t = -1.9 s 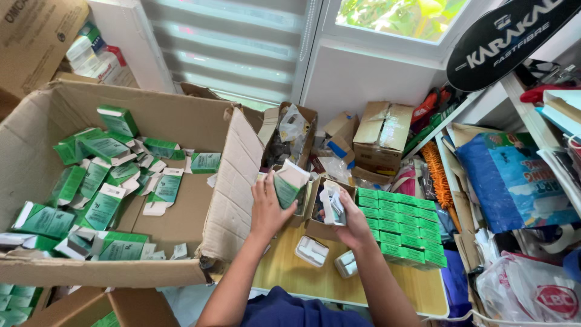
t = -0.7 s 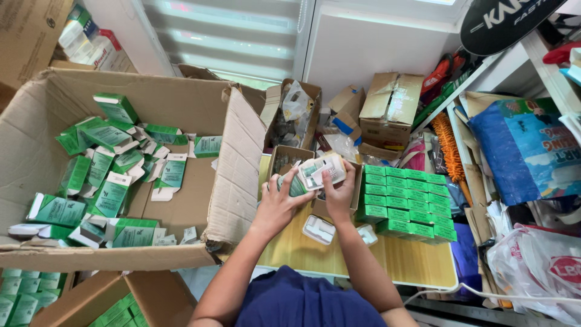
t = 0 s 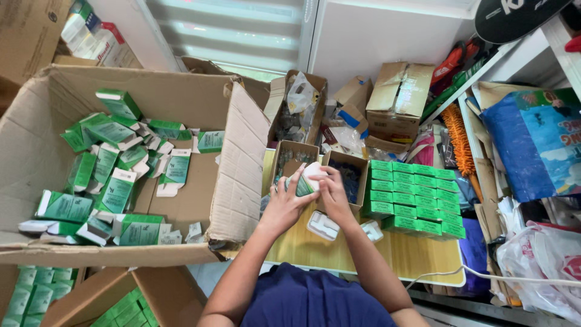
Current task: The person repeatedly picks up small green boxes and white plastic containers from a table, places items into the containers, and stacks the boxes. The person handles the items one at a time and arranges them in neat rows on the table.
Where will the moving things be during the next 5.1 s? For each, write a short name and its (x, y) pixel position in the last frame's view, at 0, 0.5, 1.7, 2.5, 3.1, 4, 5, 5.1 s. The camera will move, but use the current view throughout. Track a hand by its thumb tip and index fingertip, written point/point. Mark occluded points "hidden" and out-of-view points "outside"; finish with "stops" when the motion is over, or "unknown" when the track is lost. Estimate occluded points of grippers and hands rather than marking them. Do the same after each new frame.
green medicine carton: (304, 182) (324, 192) (394, 208) (412, 199) (342, 191) (324, 197) (312, 212) (307, 208)
white plastic tray with vials and leaflet: (317, 173) hidden hidden hidden hidden hidden hidden (329, 205)
left hand: (305, 203)/(318, 193) (324, 213)/(313, 169) (390, 226)/(393, 188) (402, 213)/(380, 186) (337, 191)/(317, 174) (322, 183)/(306, 185) (313, 200)/(285, 204) (303, 197)/(275, 205)
right hand: (320, 182)/(312, 179) (338, 182)/(335, 169) (400, 206)/(403, 200) (432, 213)/(439, 201) (365, 199)/(365, 184) (347, 203)/(348, 190) (332, 212)/(327, 211) (336, 208)/(330, 204)

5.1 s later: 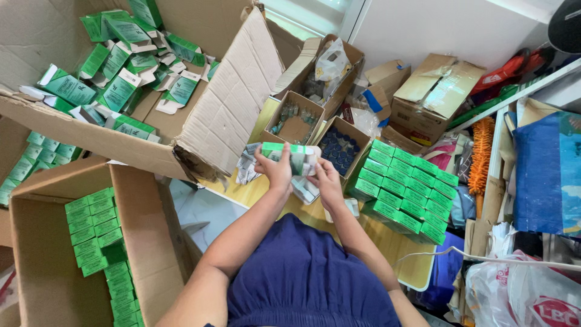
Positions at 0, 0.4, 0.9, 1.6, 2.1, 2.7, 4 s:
green medicine carton: (289, 158) (281, 160) (273, 156) (290, 161) (294, 161) (294, 158) (291, 148)
white plastic tray with vials and leaflet: (311, 162) (310, 163) (342, 165) (319, 199) (316, 200) (314, 196) (304, 198)
left hand: (287, 145)/(260, 146) (280, 145)/(253, 152) (271, 153)/(260, 140) (292, 153)/(277, 146) (291, 149)/(278, 150) (294, 146)/(283, 145) (305, 153)/(279, 135)
right hand: (317, 166)/(313, 162) (313, 168)/(319, 162) (352, 163)/(346, 150) (323, 194)/(310, 173) (319, 195)/(308, 169) (319, 192)/(306, 164) (311, 196)/(295, 173)

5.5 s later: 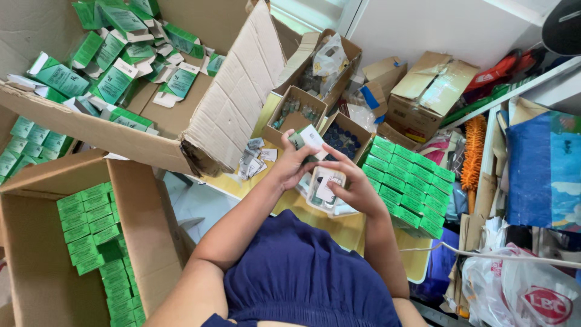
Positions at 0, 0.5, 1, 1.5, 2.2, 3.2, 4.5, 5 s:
green medicine carton: (308, 144) (314, 150) (314, 148) (308, 162) (297, 149) (300, 125) (299, 134) (310, 139)
white plastic tray with vials and leaflet: (326, 189) (342, 178) (340, 182) (324, 198) (302, 182) (328, 162) (323, 132) (323, 135)
left hand: (313, 150)/(294, 131) (303, 155)/(313, 131) (304, 153)/(306, 125) (303, 186)/(304, 147) (295, 166)/(293, 135) (297, 147)/(302, 112) (297, 156)/(307, 148) (306, 158)/(316, 152)
right hand: (329, 186)/(321, 166) (348, 171)/(337, 148) (347, 177)/(339, 156) (325, 191)/(323, 161) (305, 172)/(313, 151) (329, 153)/(340, 136) (324, 133)/(344, 119) (317, 137)/(328, 122)

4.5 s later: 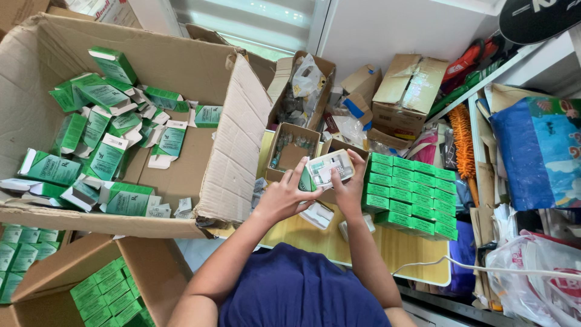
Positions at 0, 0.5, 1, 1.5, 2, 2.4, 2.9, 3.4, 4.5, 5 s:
green medicine carton: (309, 177) (321, 180) (333, 185) (356, 185) (456, 210) (391, 216) (366, 213) (369, 216) stops
stack of white plastic trays: (317, 215) (317, 215) (317, 215) (317, 215) (317, 215) (317, 215) (317, 215) (318, 217) (324, 195) (338, 195)
stack of white plastic trays: (356, 227) (356, 227) (356, 227) (356, 227) (356, 227) (362, 232) (352, 243) hidden (349, 240) (349, 240)
left hand: (313, 199)/(321, 190) (321, 200)/(331, 193) (341, 206)/(334, 164) (370, 203)/(359, 162) (418, 219)/(426, 178) (359, 248)/(372, 222) (339, 253)/(363, 243) (313, 221)/(308, 208) (337, 205)/(313, 177) (341, 202)/(335, 197)
right hand: (333, 170)/(349, 152) (328, 177)/(335, 159) (348, 185)/(360, 161) (368, 193)/(370, 179) (480, 230)/(496, 211) (417, 231)/(420, 213) (381, 227)/(381, 214) (328, 233)/(329, 217) (342, 187)/(329, 177) (356, 187)/(345, 178)

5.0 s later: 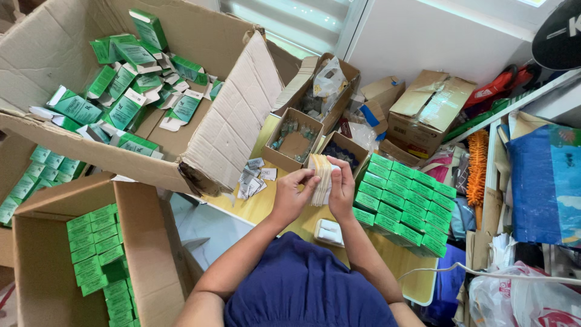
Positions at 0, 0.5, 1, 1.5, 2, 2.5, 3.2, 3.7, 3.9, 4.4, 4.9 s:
stack of white plastic trays: (322, 179) (348, 171) (296, 201) (308, 201) stops
white plastic tray: hidden (265, 156) (258, 185) (263, 170) (260, 153) (296, 151) (280, 172) (279, 176) (279, 176) (297, 175) (289, 178)
small clear glass ampoule: hidden hidden hidden hidden (290, 117) (305, 150) (287, 173) (285, 178) (285, 179) (302, 179) (295, 181)
blue-capped glass vial: hidden hidden hidden hidden hidden hidden hidden hidden (340, 160) (317, 166) (283, 179)
left hand: (317, 178)/(314, 174) (248, 153)/(257, 158) (259, 176)/(251, 172) (247, 170)/(258, 160) (248, 146)/(263, 145) (277, 139)/(300, 142) (289, 179)/(284, 162) (274, 167)/(279, 164) (273, 168)/(279, 165) (285, 165)/(296, 163) (290, 183)/(289, 165)
right hand: (336, 169)/(329, 160) (365, 167)/(358, 161) (293, 210)/(291, 198) (285, 129)/(286, 119) (299, 111)/(299, 108) (310, 135)/(310, 131) (335, 160)/(336, 157) (338, 162)/(343, 155) (339, 158)/(338, 153) (325, 159)/(322, 156) (293, 169)/(292, 158)

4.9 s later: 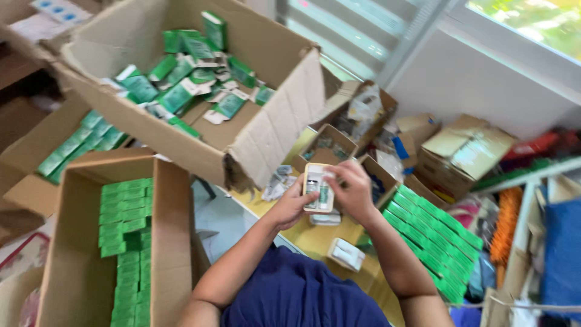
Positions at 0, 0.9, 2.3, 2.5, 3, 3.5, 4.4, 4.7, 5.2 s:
white plastic tray: (319, 188) (309, 112) (369, 170) (372, 182) (364, 200) (352, 207) (338, 205) (334, 205) (327, 187)
small clear glass ampoule: (324, 192) (307, 123) (365, 179) (368, 191) (362, 209) (348, 215) (334, 209) (330, 209) (319, 183)
blue-capped glass vial: (312, 187) (300, 117) (360, 172) (362, 184) (355, 203) (342, 208) (327, 209) (324, 209) (320, 193)
green medicine carton: hidden hidden (294, 78) (300, 189) (299, 217) (299, 217) (300, 217) (301, 205) (300, 195)
small folded paper leaflet: hidden hidden hidden hidden hidden hidden (346, 201) (341, 201) (337, 185)
left hand: (318, 193)/(320, 175) (233, 76)/(227, 68) (281, 82)/(278, 60) (296, 187)/(300, 168) (295, 200)/(299, 190) (300, 183)/(303, 176) (311, 222)/(298, 193) (300, 224)/(301, 197) (292, 211)/(309, 204)
right hand: (325, 179)/(327, 169) (310, 107)/(312, 100) (370, 168)/(372, 159) (373, 178)/(373, 170) (364, 198)/(364, 189) (353, 204)/(355, 198) (341, 199)/(342, 194) (337, 198)/(337, 193) (331, 183)/(337, 182)

